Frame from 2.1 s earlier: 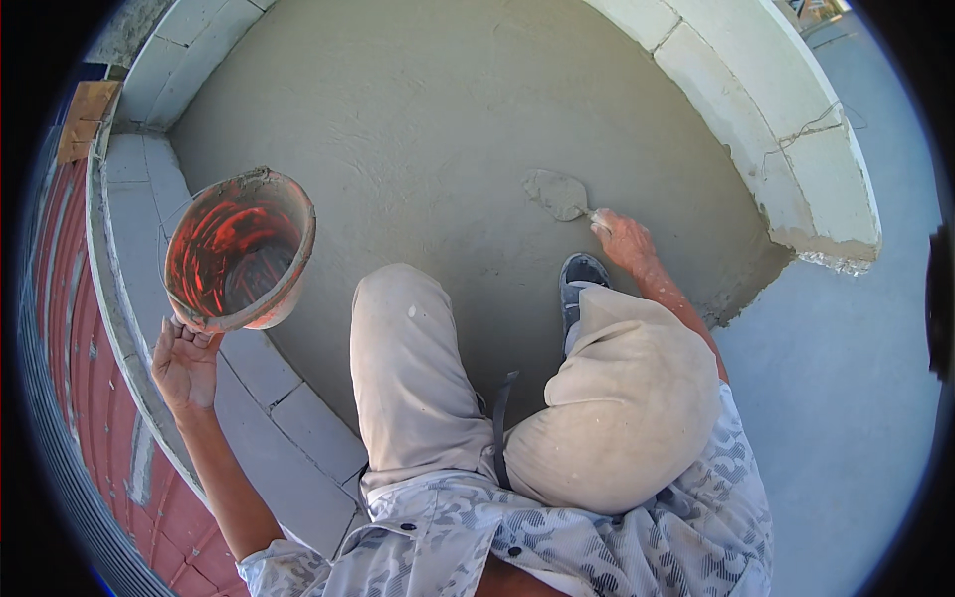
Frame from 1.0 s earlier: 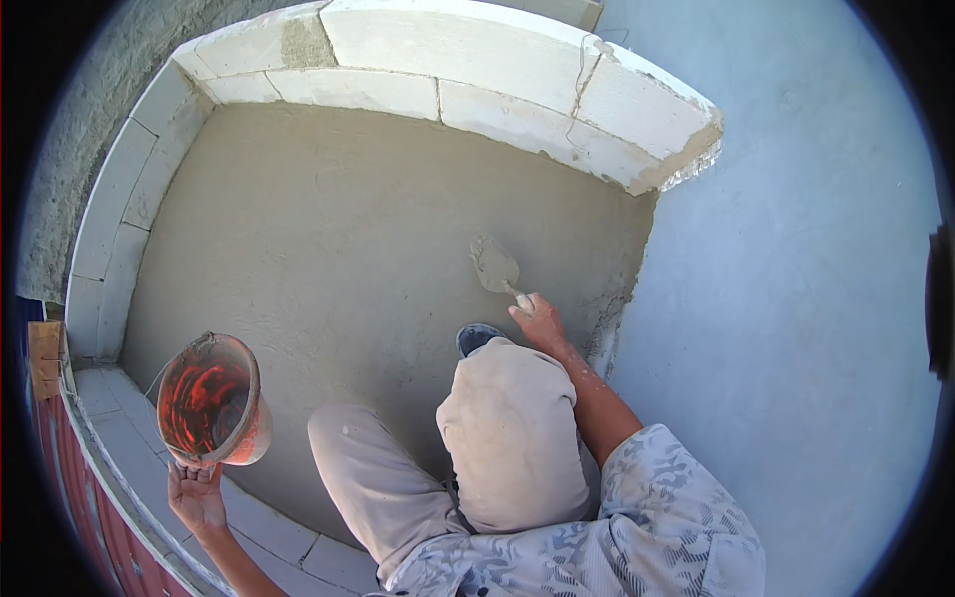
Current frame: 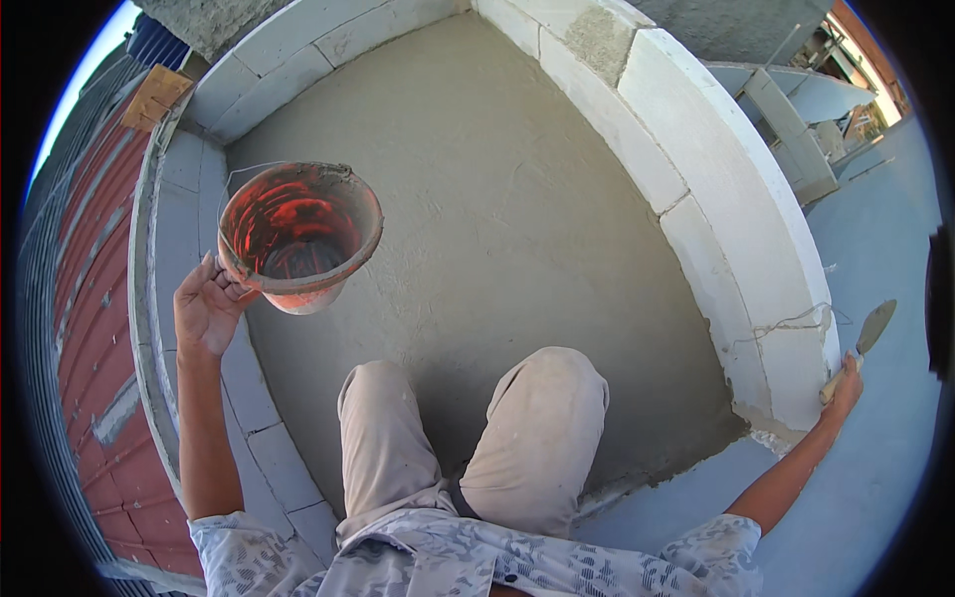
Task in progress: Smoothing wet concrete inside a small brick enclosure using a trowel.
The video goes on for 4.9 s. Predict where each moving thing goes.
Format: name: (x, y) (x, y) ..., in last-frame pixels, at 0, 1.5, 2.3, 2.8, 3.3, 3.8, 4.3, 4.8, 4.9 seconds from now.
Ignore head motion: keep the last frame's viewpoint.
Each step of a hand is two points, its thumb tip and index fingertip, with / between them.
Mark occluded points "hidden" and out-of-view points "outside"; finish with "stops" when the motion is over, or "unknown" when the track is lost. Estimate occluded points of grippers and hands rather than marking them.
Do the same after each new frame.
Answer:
cement-stained orange bucket: (300, 234) (233, 373) (224, 459) (224, 486) (210, 490) (208, 502) stops
pointed trowel with wooden handle: (867, 340) (876, 183) (383, 473) (352, 444) (331, 418) (336, 415) (369, 469) (399, 507) (400, 523)
left hand: (206, 256)/(231, 253) (187, 415)/(195, 393) (174, 506)/(178, 477) (188, 528)/(186, 502) (184, 529)/(183, 501) (195, 544)/(193, 521) stops
right hand: (847, 351)/(843, 356) (840, 199)/(848, 209) (394, 456)/(394, 449) (365, 433)/(367, 425) (356, 419)/(360, 410) (354, 419)/(357, 409) (380, 460)/(382, 451) (403, 493)/(404, 486) (409, 506)/(410, 501)

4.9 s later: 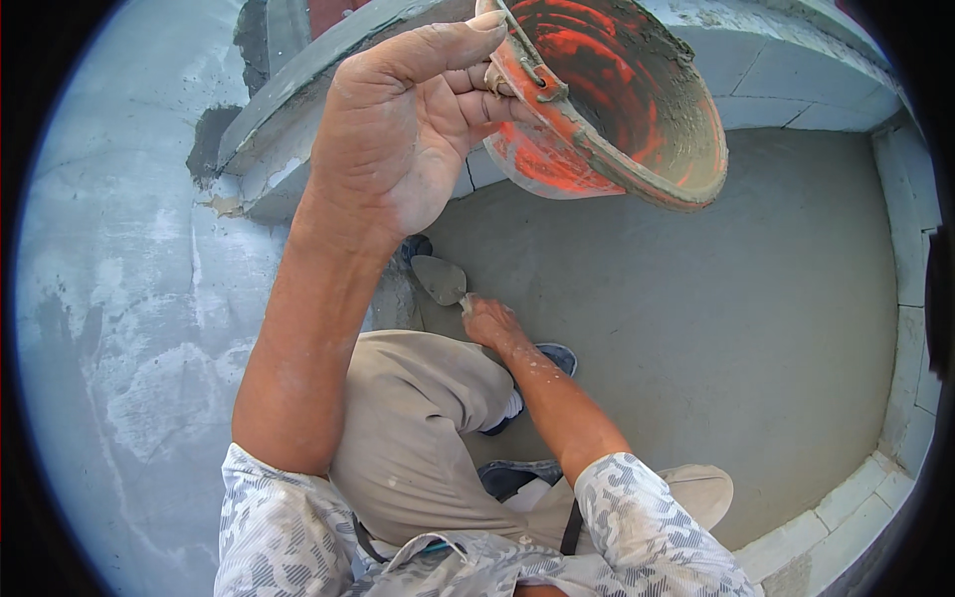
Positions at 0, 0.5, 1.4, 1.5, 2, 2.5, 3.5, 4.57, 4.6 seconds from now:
cement-stained orange bucket: (600, 101) (584, 89) (665, 111) (679, 114) (686, 119) (673, 123) (686, 130) stops
pointed trowel with wooden handle: (446, 287) (536, 223) (610, 223) (539, 264) (599, 255) (598, 262) (582, 284) (617, 331) (604, 338)
left hand: (455, 20)/(540, 19) (432, 22)/(508, 17) outside/(588, 6) outside/(613, 5) outside/(626, 5) (531, 5)/(598, 14) (551, 36)/(591, 38) (568, 25)/(611, 34) (568, 27)/(611, 34)
right hand: (474, 309)/(476, 302) (549, 250)/(552, 248) (617, 269)/(627, 247) (556, 304)/(563, 279) (598, 302)/(608, 277) (592, 303)/(601, 283) (605, 325)/(616, 301) (629, 373)/(642, 361) (617, 380)/(630, 366)

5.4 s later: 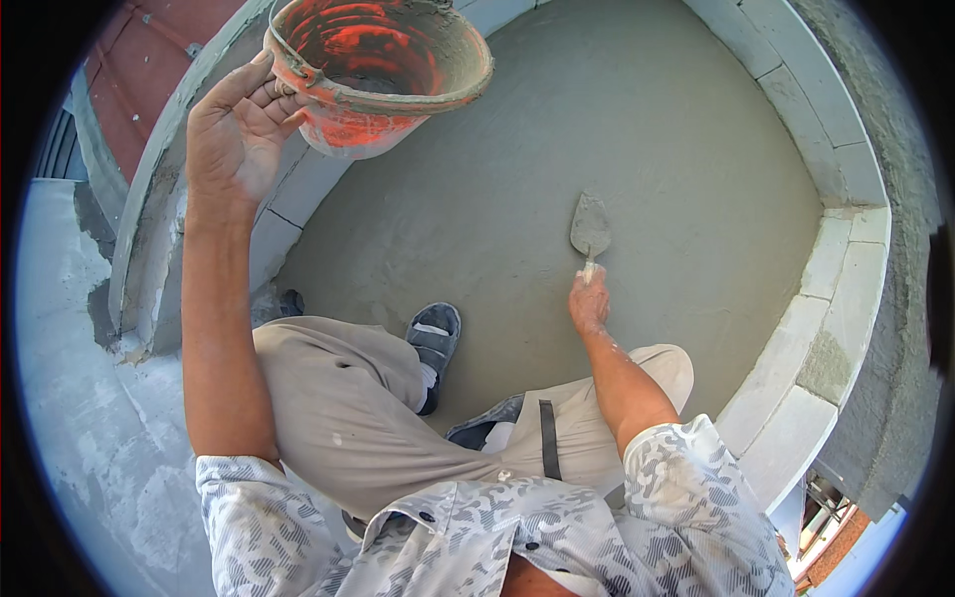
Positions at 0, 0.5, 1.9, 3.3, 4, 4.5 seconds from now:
cement-stained orange bucket: (376, 69) (398, 60) (646, 161) (633, 200) (642, 202) (650, 213)
pointed trowel with wooden handle: (591, 239) (525, 242) (659, 423) (576, 505) (578, 442) (548, 447)
left hand: (250, 69)/(287, 47) (278, 60)/(315, 43) (605, 101)/(616, 115) (614, 132)/(620, 152) (622, 128)/(630, 150) (634, 132)/(642, 158)
right hand: (567, 277)/(579, 271) (542, 281)/(554, 274) (636, 446)/(639, 452) (570, 492)/(558, 495) (550, 467)/(543, 472) (515, 466)/(509, 471)

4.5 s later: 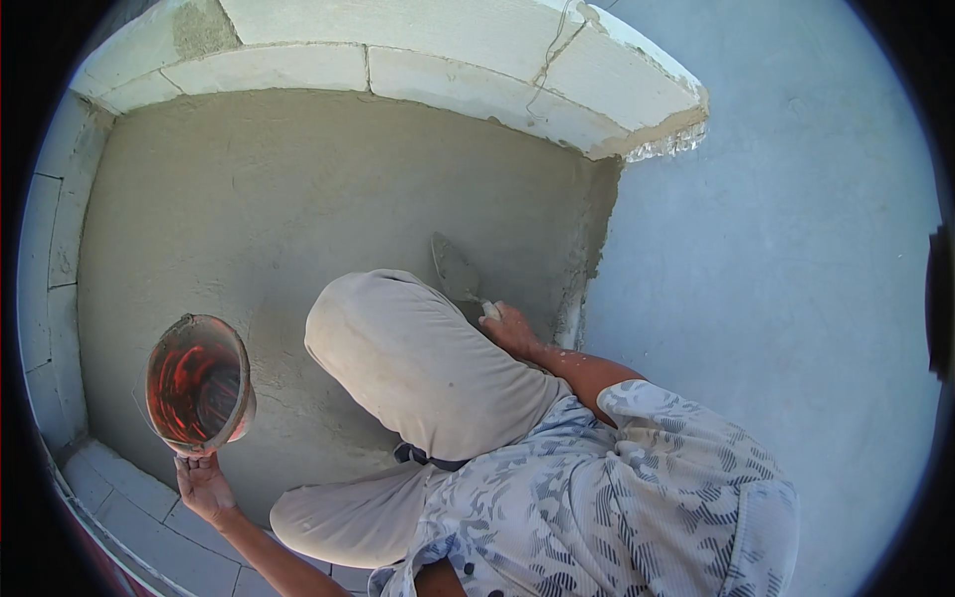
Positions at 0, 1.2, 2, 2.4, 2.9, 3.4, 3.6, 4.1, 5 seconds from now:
cement-stained orange bucket: (200, 384) (201, 375) (188, 362) (197, 405) (195, 424) (199, 420) (200, 417) (203, 423) (171, 386)
pointed trowel with wooden handle: (461, 279) (513, 221) (272, 180) (209, 354) (195, 258) (196, 384) (190, 385) (224, 420) (570, 205)
left hand: (179, 468)/(183, 444) (187, 453)/(187, 444) (179, 425)/(174, 426) (206, 458)/(203, 458) (214, 469)/(209, 472) (223, 462)/(215, 465) (223, 461)/(213, 464) (217, 468)/(207, 472) (175, 450)/(174, 444)
right hand: (490, 313)/(501, 310) (500, 254)/(507, 260) (348, 214)/(346, 181) (280, 321)/(269, 296) (270, 282)/(261, 250) (244, 376)/(224, 362) (235, 380)/(220, 370) (237, 403)/(243, 387) (580, 262)/(579, 259)

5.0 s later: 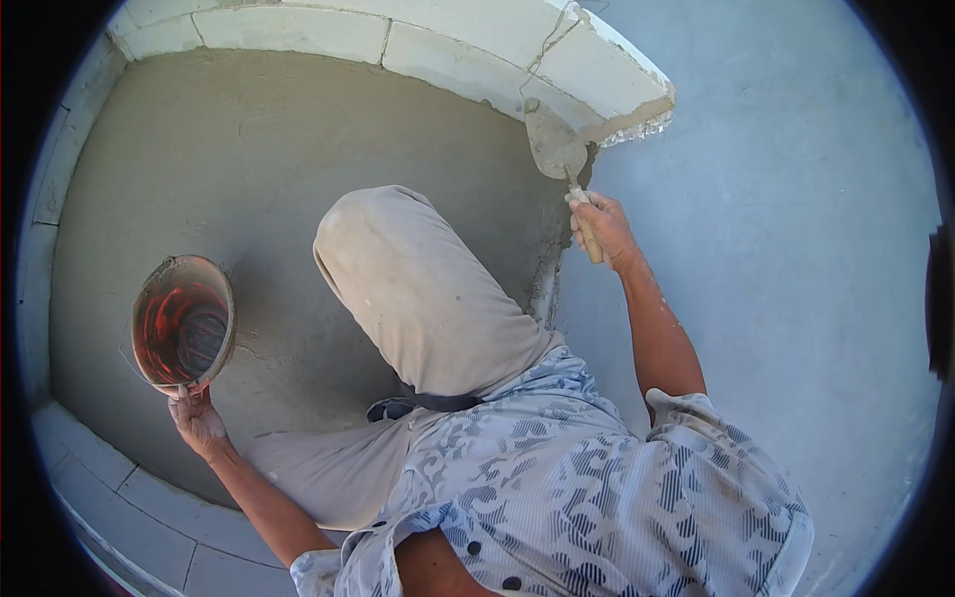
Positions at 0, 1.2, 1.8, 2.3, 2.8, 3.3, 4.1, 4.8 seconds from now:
cement-stained orange bucket: (184, 324) (188, 323) (188, 332) (188, 326) (181, 354) (184, 399) (182, 383) (183, 375)
pointed trowel with wooden handle: (563, 161) (559, 183) (585, 168) (572, 156) (475, 102) (435, 74) (420, 94) (501, 132)
left hand: (178, 391)/(178, 386) (186, 384)/(183, 378) (188, 383)/(187, 379) (189, 383)/(188, 382) (188, 426)/(186, 414) (192, 479)/(189, 462) (183, 463)/(181, 445) (183, 458)/(179, 439)
right hand: (572, 203)/(570, 204) (568, 224)/(567, 224) (598, 211)/(597, 214) (587, 199)/(589, 204) (486, 139)/(489, 133) (446, 101)/(455, 95) (434, 106)/(441, 106) (513, 148)/(519, 145)

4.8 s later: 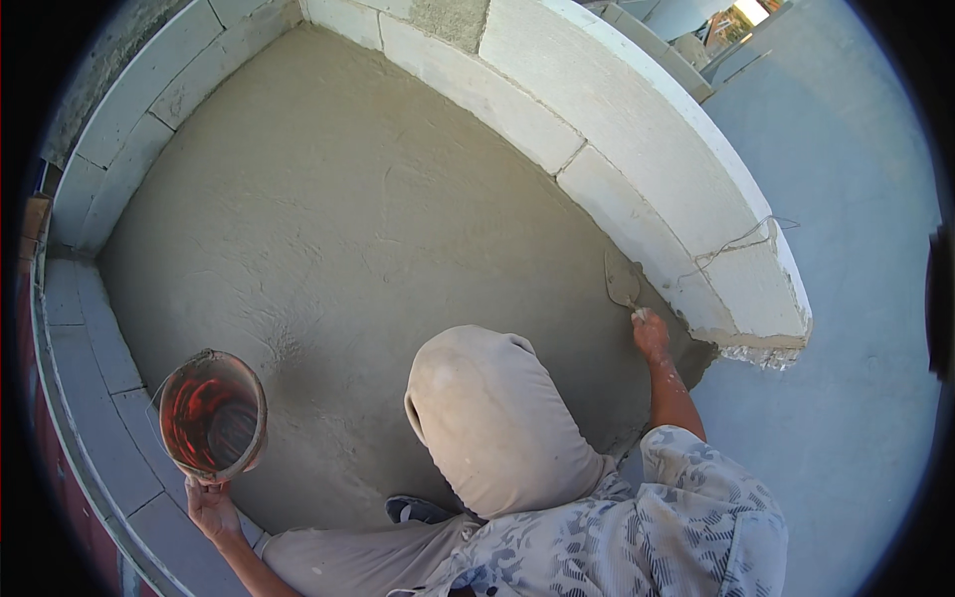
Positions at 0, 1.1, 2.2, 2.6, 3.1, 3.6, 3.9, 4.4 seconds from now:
pointed trowel with wooden handle: (627, 291) (542, 256) (597, 250) (589, 248) (641, 309) (606, 308) (543, 285) (615, 320)
right hand: (632, 317)/(639, 312) (572, 269)/(575, 268) (613, 276)/(617, 273) (601, 272)/(608, 274) (651, 332)/(655, 333) (605, 321)/(602, 329) (558, 305)/(559, 316) (608, 335)/(614, 342)

